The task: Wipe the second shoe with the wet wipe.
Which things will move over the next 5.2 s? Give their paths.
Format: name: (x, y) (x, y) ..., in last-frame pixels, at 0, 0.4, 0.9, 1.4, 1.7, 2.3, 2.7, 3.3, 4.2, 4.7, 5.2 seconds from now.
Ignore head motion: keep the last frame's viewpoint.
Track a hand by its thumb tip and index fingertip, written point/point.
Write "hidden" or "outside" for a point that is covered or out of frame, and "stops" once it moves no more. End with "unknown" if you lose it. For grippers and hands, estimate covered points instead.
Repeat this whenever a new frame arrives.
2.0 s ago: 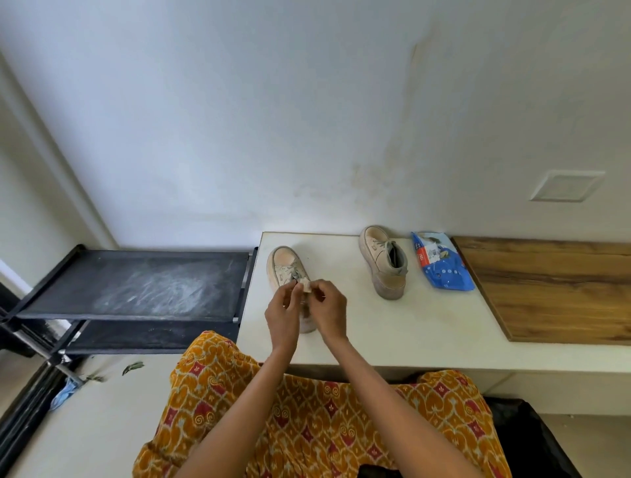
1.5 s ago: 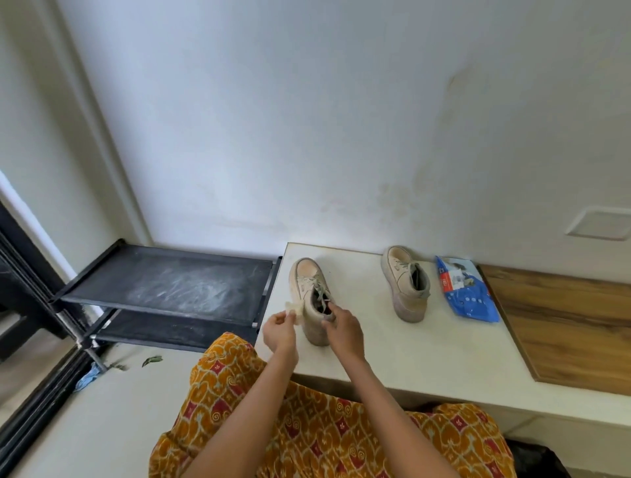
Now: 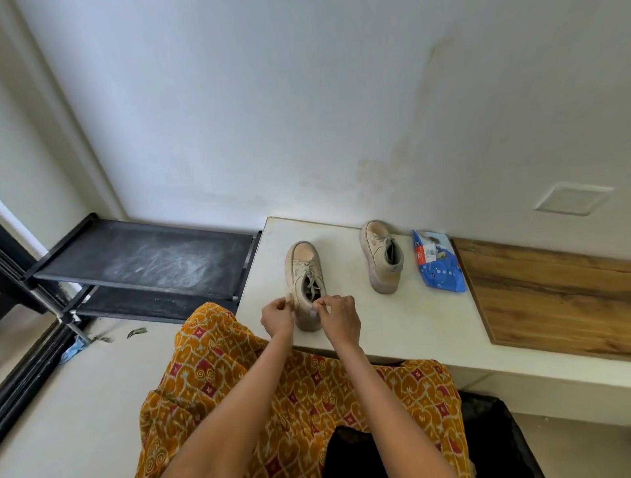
beige lace-up shoe: (307, 281) (307, 282) (307, 285) (309, 281) (312, 281) (316, 278) stops
crumpled wet wipe: (290, 300) (296, 299) (302, 294) (303, 286) (307, 273) (314, 270) (302, 280) (301, 261) (302, 259) (282, 252) (297, 258)
left hand: (289, 302)/(288, 300) (295, 303)/(295, 299) (296, 298)/(297, 293) (296, 291)/(299, 286) (301, 278)/(302, 275) (309, 273)/(311, 268) (302, 284)/(303, 285) (296, 273)/(300, 269) (307, 262)/(305, 273) (274, 258)/(276, 260) (286, 267)/(287, 267)
right hand: (321, 301)/(316, 302) (323, 302)/(319, 300) (334, 302)/(332, 301) (337, 297)/(333, 295) (337, 297)/(333, 295) (351, 284)/(346, 284) (335, 286)/(334, 280) (337, 280)/(335, 280) (342, 277)/(336, 273) stops

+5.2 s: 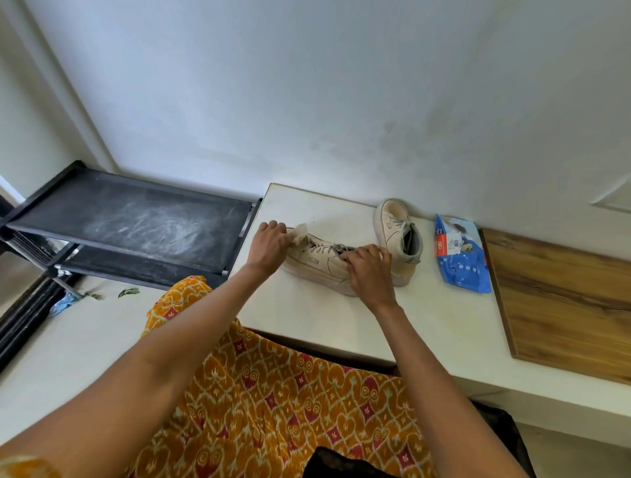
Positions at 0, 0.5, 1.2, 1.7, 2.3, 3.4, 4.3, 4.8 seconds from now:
crumpled wet wipe: (298, 236) (298, 234) (299, 231) (272, 240) (266, 257) (296, 267) (283, 264) (300, 241)
left hand: (283, 244)/(285, 244) (303, 258)/(305, 257) (290, 235)/(293, 234) (271, 248)/(270, 243) (270, 259)/(265, 257) (293, 268)/(291, 263) (281, 276)/(285, 270) (299, 252)/(299, 255)
right hand: (350, 265)/(343, 259) (353, 251)/(350, 250) (355, 250)/(349, 251) (356, 249)/(350, 254) (359, 255)/(355, 255) (340, 275)/(345, 266) (307, 290)/(304, 271) (316, 288)/(312, 272)

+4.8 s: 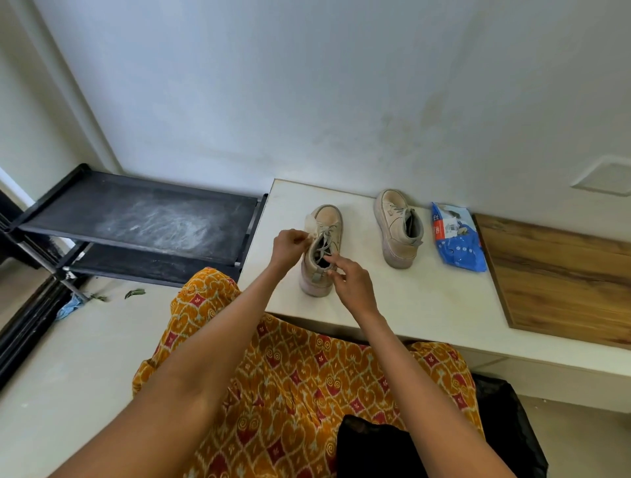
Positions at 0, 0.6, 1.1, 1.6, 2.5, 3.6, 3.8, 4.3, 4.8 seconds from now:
crumpled wet wipe: (311, 229) (303, 237) (298, 262) (300, 273) (311, 280) (332, 284) (353, 269) (348, 274) (344, 277)
left hand: (310, 240)/(310, 242) (298, 242)/(299, 240) (296, 272)/(298, 268) (295, 275)/(296, 269) (310, 286)/(311, 283) (321, 287)/(328, 266) (320, 275)/(325, 265) (330, 267)/(332, 263) (339, 268)/(340, 264)
right hand: (330, 270)/(325, 255) (321, 265)/(323, 254) (324, 266)/(319, 256) (323, 264)/(320, 255) (325, 267)/(322, 255) (340, 285)/(335, 286) (354, 267)/(353, 266) (351, 274)/(348, 272) (346, 279)/(343, 277)

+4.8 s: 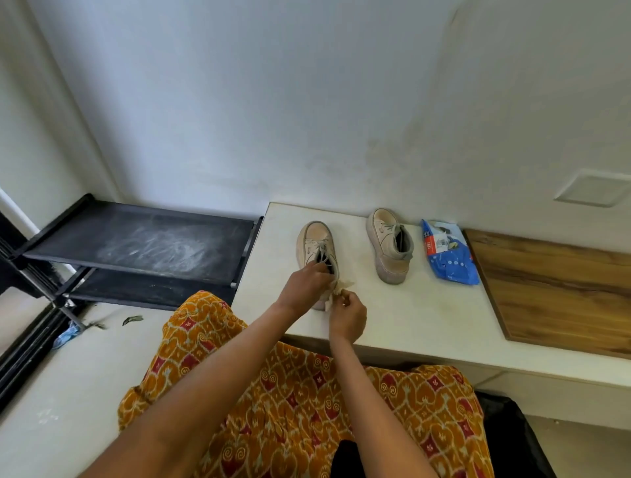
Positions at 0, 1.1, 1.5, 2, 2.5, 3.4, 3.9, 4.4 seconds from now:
beige lace-up shoe: (317, 257) (325, 273) (320, 264) (326, 266) (320, 264) (312, 259) (308, 254) (316, 258)
crumpled wet wipe: (337, 293) (351, 260) (319, 273) (329, 282) (333, 265) (330, 289) (348, 293) (359, 292)
left hand: (331, 283)/(332, 279) (296, 282)/(299, 277) (289, 280)/(290, 275) (295, 275)/(297, 270) (295, 279)/(297, 274) (301, 286)/(301, 283) (329, 273)/(330, 285) (333, 282)/(338, 280)
right hand: (339, 295)/(337, 293) (360, 266)/(355, 264) (327, 276)/(328, 274) (332, 292)/(332, 287) (329, 271)/(335, 269) (329, 300)/(331, 295) (346, 297)/(348, 296) (360, 294)/(362, 295)

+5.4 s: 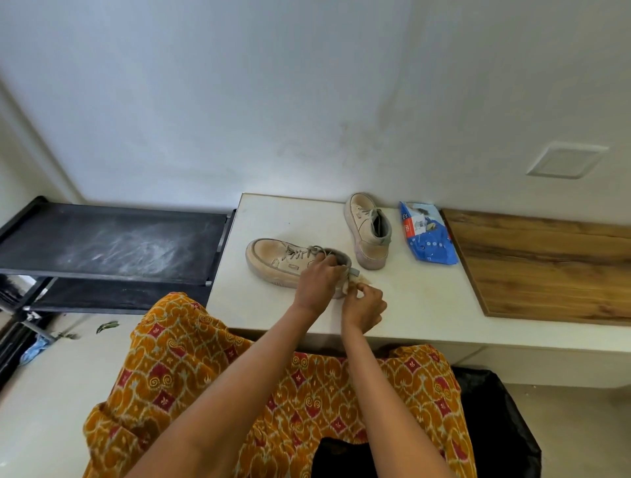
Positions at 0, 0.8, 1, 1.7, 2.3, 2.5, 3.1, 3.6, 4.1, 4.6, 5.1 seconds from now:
beige lace-up shoe: (295, 265) (298, 267) (298, 267) (296, 265) (288, 255) (287, 255) (284, 258) (283, 251) (297, 266) (292, 270) (297, 264)
crumpled wet wipe: (356, 285) (317, 282) (254, 265) (244, 253) (275, 268) (285, 277) (318, 298) (340, 286) (326, 270) (299, 256) (324, 256)
left hand: (337, 279)/(343, 271) (309, 281)/(310, 284) (256, 263)/(257, 268) (244, 263)/(242, 256) (277, 274)/(272, 270) (287, 282)/(285, 277) (315, 295)/(317, 297) (318, 270)/(313, 273) (255, 269)/(260, 267) (272, 289)/(277, 273) (276, 280)/(276, 269)
right hand: (356, 287)/(357, 285) (317, 294)/(314, 288) (337, 278)/(354, 265) (329, 271)/(334, 267) (306, 272)/(312, 268) (305, 269)/(313, 266) (319, 300)/(320, 290) (341, 283)/(336, 288) (327, 271)/(324, 271) (307, 265)/(305, 259) (334, 273)/(330, 263)

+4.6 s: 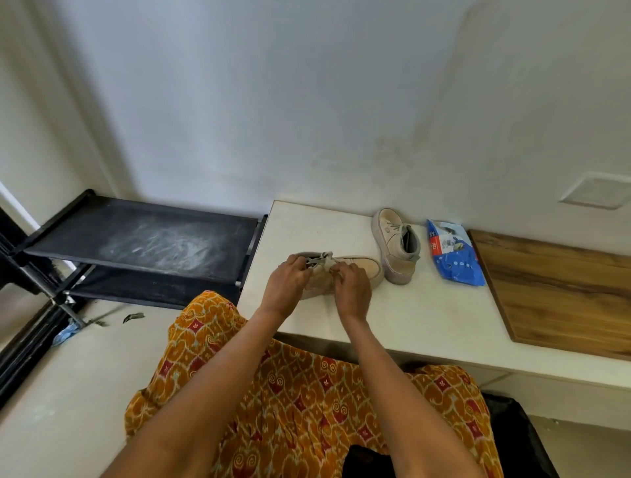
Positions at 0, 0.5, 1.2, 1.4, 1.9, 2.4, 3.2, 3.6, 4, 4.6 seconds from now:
beige lace-up shoe: (323, 277) (328, 272) (324, 263) (323, 260) (322, 260) (321, 260) (327, 261) (327, 261) (327, 261) (334, 263)
crumpled wet wipe: (330, 264) (353, 266) (358, 258) (360, 256) (363, 250) (317, 289) (337, 292) (346, 289) (342, 306) (359, 307)
left hand: (302, 294)/(309, 279) (306, 286)/(308, 276) (305, 281)/(302, 273) (304, 282)/(302, 273) (301, 296)/(304, 276) (302, 288)/(303, 277) (317, 294)/(320, 283) (312, 296)/(322, 283) (325, 292)/(329, 281) (338, 293)/(344, 284)
right hand: (337, 274)/(335, 268) (361, 284)/(359, 273) (359, 253)/(354, 247) (360, 256)/(353, 236) (363, 251)/(363, 247) (320, 285)/(319, 282) (336, 292)/(338, 286) (347, 282)/(343, 282) (340, 299)/(348, 292) (363, 303)/(366, 290)

